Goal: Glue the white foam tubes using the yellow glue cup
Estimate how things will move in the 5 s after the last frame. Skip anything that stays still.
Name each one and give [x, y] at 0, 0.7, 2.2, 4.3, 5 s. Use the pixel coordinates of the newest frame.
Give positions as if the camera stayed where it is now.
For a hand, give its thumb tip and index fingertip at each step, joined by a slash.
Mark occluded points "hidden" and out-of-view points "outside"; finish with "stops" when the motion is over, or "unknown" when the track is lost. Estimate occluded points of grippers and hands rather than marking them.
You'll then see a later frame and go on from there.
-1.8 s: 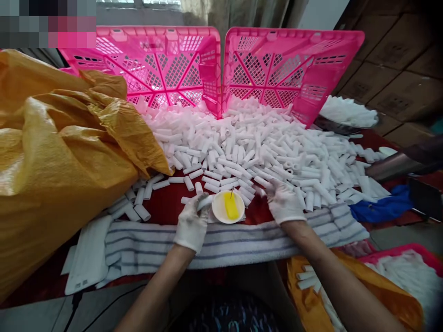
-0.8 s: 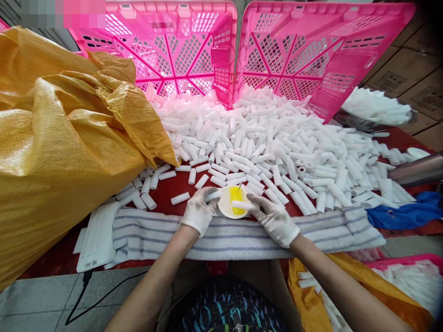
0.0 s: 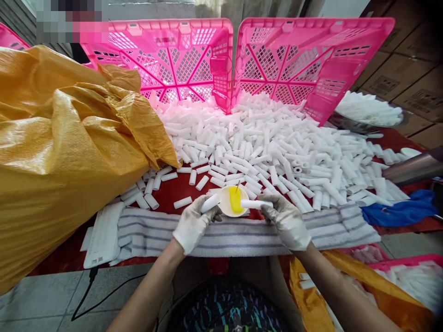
white foam tube: [210, 203] [231, 228] [239, 238] hidden hidden
white foam tube: [255, 204] [247, 207] [253, 240] hidden hidden
white foam tube: hidden hidden hidden [275, 177] [250, 201]
left hand: [220, 204]/[216, 196] [233, 218]/[236, 206] [246, 219]/[244, 241] [214, 201]/[211, 192] [213, 202]/[213, 192]
right hand: [259, 204]/[259, 198] [259, 196]/[255, 200] [260, 226]/[261, 238] [261, 190]/[261, 183] [259, 193]/[253, 195]

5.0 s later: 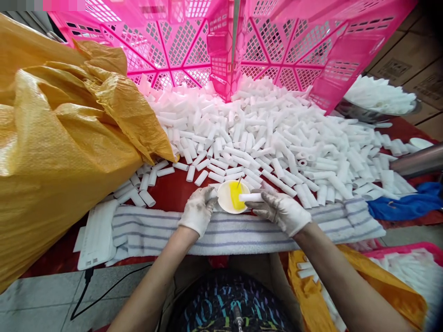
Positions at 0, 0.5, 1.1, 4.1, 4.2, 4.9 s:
white foam tube: [252, 197] [243, 194] [244, 201] hidden hidden hidden
white foam tube: hidden hidden hidden [200, 189] [203, 189] [213, 188]
white foam tube: hidden hidden hidden [270, 202] [270, 202] [243, 195]
left hand: [213, 198]/[212, 187] [213, 199]/[212, 188] [212, 196]/[211, 185] [203, 194]/[201, 181] [206, 193]/[203, 183] [215, 191]/[213, 184]
right hand: [262, 190]/[255, 190] [249, 196]/[246, 188] [246, 205]/[244, 198] unknown

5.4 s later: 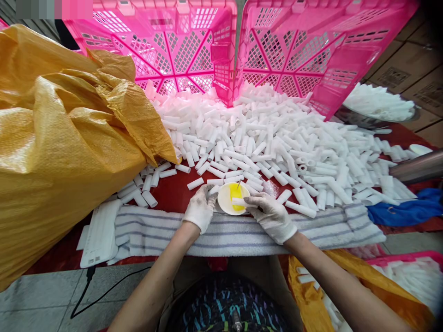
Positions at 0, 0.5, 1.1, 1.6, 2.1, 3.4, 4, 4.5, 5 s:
white foam tube: [213, 190] [211, 192] [230, 223] hidden hidden hidden hidden hidden hidden
white foam tube: [243, 202] [242, 212] [247, 225] [330, 269] hidden hidden hidden hidden hidden
white foam tube: [195, 184] [195, 184] [195, 184] [195, 184] [198, 190] [203, 192] [227, 213] [237, 226] hidden
white foam tube: [301, 209] [301, 209] [301, 209] [301, 209] [305, 201] [244, 205] [250, 209] [250, 227] hidden
left hand: [216, 193]/[214, 187] [216, 197]/[213, 188] [242, 215]/[240, 229] [239, 213]/[239, 209] [202, 192]/[201, 186] [208, 194]/[209, 189] [231, 215]/[233, 206] [242, 208]/[247, 225] [214, 184]/[221, 176]
right hand: [247, 207]/[245, 200] [248, 211]/[251, 211] [257, 222]/[256, 220] [329, 239]/[330, 238] [295, 203]/[293, 195] [246, 208]/[245, 200] [261, 202]/[256, 200] [251, 214]/[254, 225] [287, 192]/[287, 190]

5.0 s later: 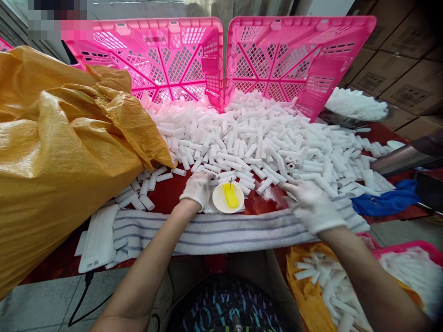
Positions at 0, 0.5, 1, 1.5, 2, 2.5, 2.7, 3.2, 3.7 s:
white foam tube: [211, 183] [206, 190] [209, 192] [209, 192] [225, 207] [242, 230] hidden hidden hidden
white foam tube: [264, 186] [242, 195] [236, 195] [236, 201] [247, 205] [255, 232] hidden hidden hidden
white foam tube: hidden hidden hidden hidden hidden [291, 195] [291, 195] [282, 186] hidden
left hand: [209, 185]/[215, 177] [208, 191]/[204, 187] [212, 193]/[211, 185] [213, 194]/[212, 186] [230, 209]/[229, 200] [248, 215]/[252, 235] [241, 208]/[242, 207] [203, 185]/[207, 182] [203, 182]/[202, 172]
right hand: [277, 188]/[277, 187] [247, 194]/[243, 188] [243, 198]/[239, 190] [240, 204]/[238, 197] [256, 195]/[252, 196] [261, 221]/[261, 232] unknown

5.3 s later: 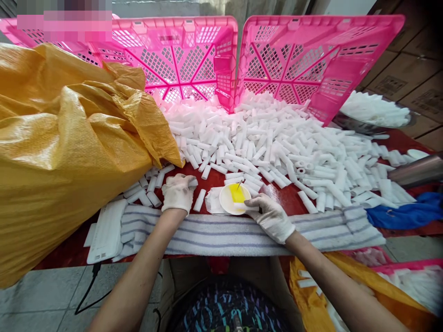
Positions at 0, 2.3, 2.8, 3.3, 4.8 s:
white foam tube: [191, 184] [212, 192] [215, 191] [215, 192] [232, 224]
white foam tube: hidden hidden [244, 192] [245, 197] [249, 226]
left hand: [196, 184]/[195, 180] [215, 196]/[210, 188] [215, 193]/[213, 188] [215, 194]/[214, 188] [243, 207]/[239, 228]

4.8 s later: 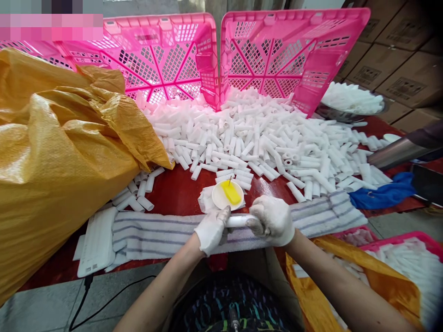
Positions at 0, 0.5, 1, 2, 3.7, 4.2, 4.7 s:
white foam tube: [223, 220] [240, 227] hidden hidden hidden hidden hidden
white foam tube: [239, 221] [256, 227] hidden hidden hidden hidden hidden
white foam tube: hidden hidden [178, 170] [210, 191] [223, 211] hidden hidden
white foam tube: [296, 192] [296, 192] [296, 192] [236, 190] [241, 211] [282, 228] hidden
left hand: [232, 203]/[230, 224] [242, 212]/[246, 230] [197, 173]/[189, 167] [209, 197]/[211, 184] [230, 203]/[232, 211] [239, 204]/[242, 206] [207, 169]/[206, 159]
right hand: [245, 217]/[251, 216] [268, 210]/[262, 224] [301, 198]/[307, 198] [243, 191]/[239, 184] [248, 201]/[252, 210] [282, 215]/[279, 219] unknown

